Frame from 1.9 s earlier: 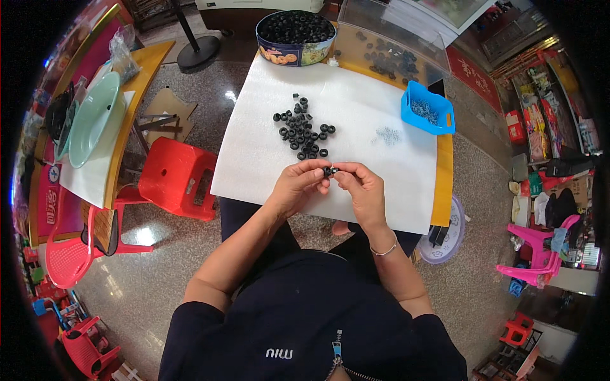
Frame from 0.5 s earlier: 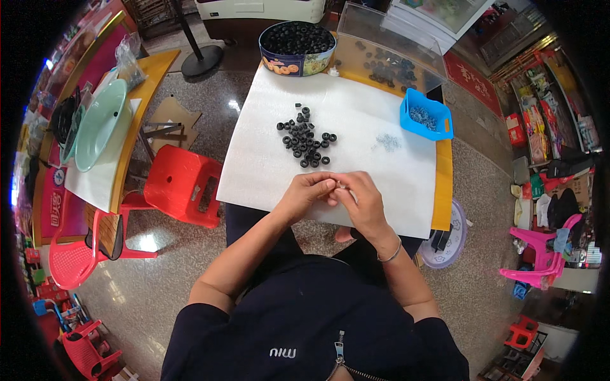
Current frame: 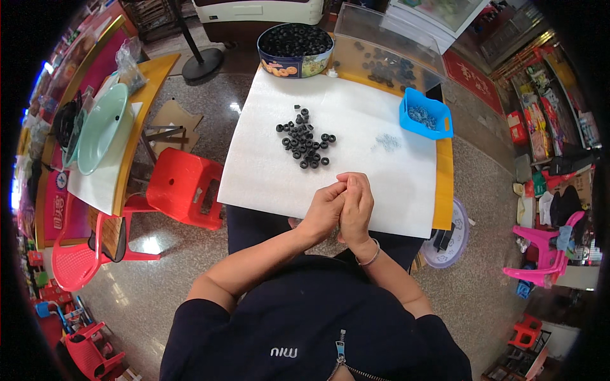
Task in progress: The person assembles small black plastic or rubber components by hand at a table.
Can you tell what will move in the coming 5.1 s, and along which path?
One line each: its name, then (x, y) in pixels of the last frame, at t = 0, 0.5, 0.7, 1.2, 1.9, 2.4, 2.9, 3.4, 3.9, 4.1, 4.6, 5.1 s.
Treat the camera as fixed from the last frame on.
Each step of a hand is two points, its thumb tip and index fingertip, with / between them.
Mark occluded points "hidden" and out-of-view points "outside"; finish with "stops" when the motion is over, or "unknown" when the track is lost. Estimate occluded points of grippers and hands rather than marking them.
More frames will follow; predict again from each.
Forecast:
left hand: (352, 190)/(360, 193) (336, 185)/(343, 188) (335, 189)/(342, 192) (329, 182)/(338, 179) (329, 184)/(335, 177) (330, 184)/(336, 178) (331, 187)/(338, 181) (336, 192)/(340, 186) (338, 190)/(345, 188) (339, 188)/(347, 186) (355, 193)/(362, 190) (336, 184)/(337, 170)
right hand: (353, 179)/(341, 180) (344, 192)/(340, 180) (340, 198)/(335, 184) (345, 189)/(339, 177) (347, 187)/(348, 182) (347, 187)/(348, 179) (348, 193)/(346, 182) (345, 201)/(341, 189) (345, 200)/(342, 185) (349, 184)/(344, 174) (360, 178)/(346, 181) (343, 195)/(339, 180)

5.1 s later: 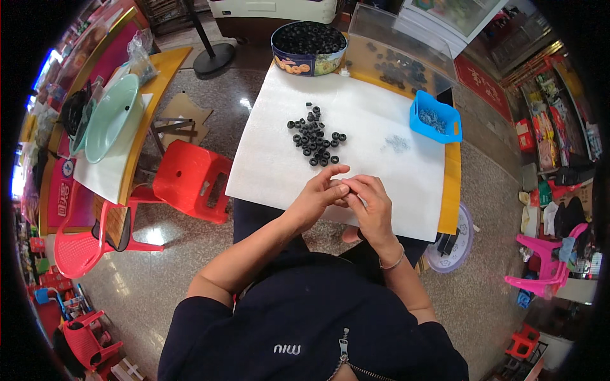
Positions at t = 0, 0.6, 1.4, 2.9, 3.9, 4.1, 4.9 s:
left hand: (345, 183)/(346, 169) (351, 187)/(358, 180) (372, 199)/(381, 198) (341, 177)/(350, 173) (338, 177)/(346, 172) (338, 178)/(347, 175) (345, 192)/(350, 184)
right hand: (351, 194)/(348, 179) (353, 195)/(351, 185) (375, 176)/(360, 182) (360, 181)/(358, 170) (355, 185)/(353, 176) (353, 187)/(352, 178) (346, 194)/(343, 186)

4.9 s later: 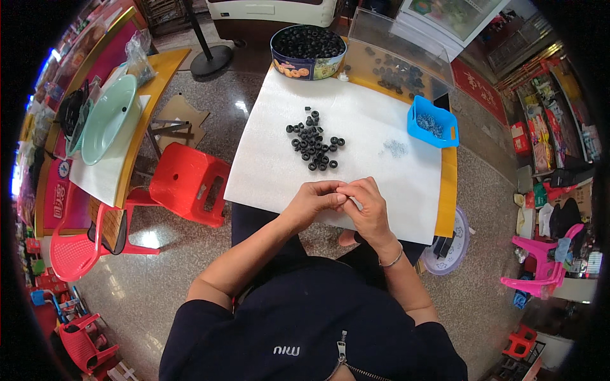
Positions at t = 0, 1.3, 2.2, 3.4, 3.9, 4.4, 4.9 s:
left hand: (344, 196)/(349, 188) (358, 189)/(364, 189) (339, 186)/(346, 178) (341, 191)/(346, 181) (343, 192)/(348, 184) (344, 194)/(348, 184) (339, 191)/(348, 184)
right hand: (345, 198)/(342, 190) (361, 181)/(348, 178) (357, 187)/(356, 183) (353, 192)/(356, 188) (348, 198)/(352, 194) (349, 200)/(353, 199) (352, 196)/(352, 185)

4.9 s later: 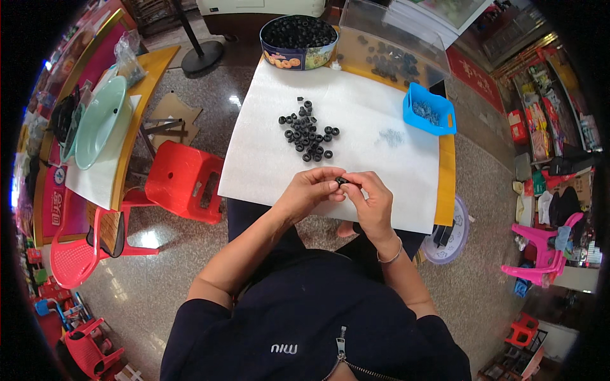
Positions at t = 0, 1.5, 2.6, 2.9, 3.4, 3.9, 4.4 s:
left hand: (335, 182)/(343, 175) (332, 182)/(335, 180) (356, 185)/(363, 183) (339, 171)/(345, 168) (341, 180)/(344, 173) (345, 174)/(353, 175) (344, 175)/(349, 174)
right hand: (348, 186)/(347, 176) (344, 193)/(338, 179) (356, 175)/(348, 172) (346, 182)/(342, 167) (345, 187)/(344, 177) (352, 180)/(351, 170) (350, 181)/(347, 168)

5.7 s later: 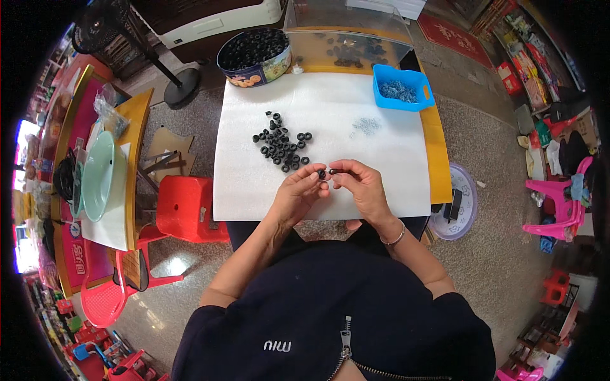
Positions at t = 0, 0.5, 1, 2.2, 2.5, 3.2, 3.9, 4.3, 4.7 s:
black ring-shaped wheel: (321, 174) (321, 176) (321, 180) (313, 172) stops
small black insert with metal pin: (335, 171) (330, 177) (330, 178) (318, 173) (314, 172) stops
left hand: (314, 173)/(322, 167) (314, 175)/(323, 169) (312, 178)/(323, 171) (302, 172)/(314, 166) (299, 171)/(310, 163) (300, 172)/(309, 166) (307, 179)/(312, 171) (304, 174)/(313, 169) (302, 173)/(310, 168)
right hand: (336, 177)/(331, 168) (335, 181)/(329, 172) (336, 183)/(332, 172) (323, 177)/(315, 165) (321, 176)/(313, 165) (318, 176)/(315, 170) (318, 185)/(314, 179) (322, 180)/(320, 172) (320, 178)/(317, 171)

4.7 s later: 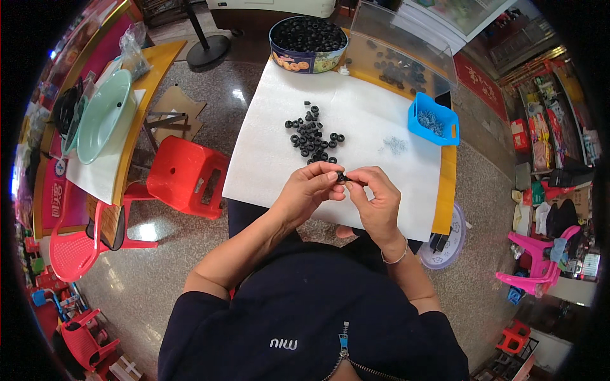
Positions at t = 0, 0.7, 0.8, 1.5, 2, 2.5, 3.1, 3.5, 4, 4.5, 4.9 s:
black ring-shaped wheel: (340, 177) (339, 179) (338, 180) (339, 179) (337, 180) (341, 176) (346, 172) (349, 168) hidden hidden hidden
black ring-shaped wheel: (340, 137) (340, 137) (340, 137) (340, 137) (340, 137) (340, 137) (340, 137) (340, 137) (340, 137) (343, 141) (338, 169)
left hand: (333, 173)/(341, 170) (334, 175)/(339, 174) (334, 176)/(338, 175) (333, 174)/(339, 173) (338, 183)/(341, 176) (341, 185)/(346, 183) (356, 184)/(362, 181) (340, 162)/(350, 163) (315, 162)/(320, 163) (313, 168)/(318, 167) (328, 167)/(339, 167)
right hand: (352, 183)/(352, 176) (348, 185)/(347, 178) (349, 185)/(347, 178) (351, 181)/(349, 175) (345, 189)/(345, 181) (348, 188)/(345, 176) (358, 175)/(348, 167) (350, 171)/(346, 155) (423, 54)/(423, 47) (345, 149)/(343, 138) (338, 176)/(338, 162)

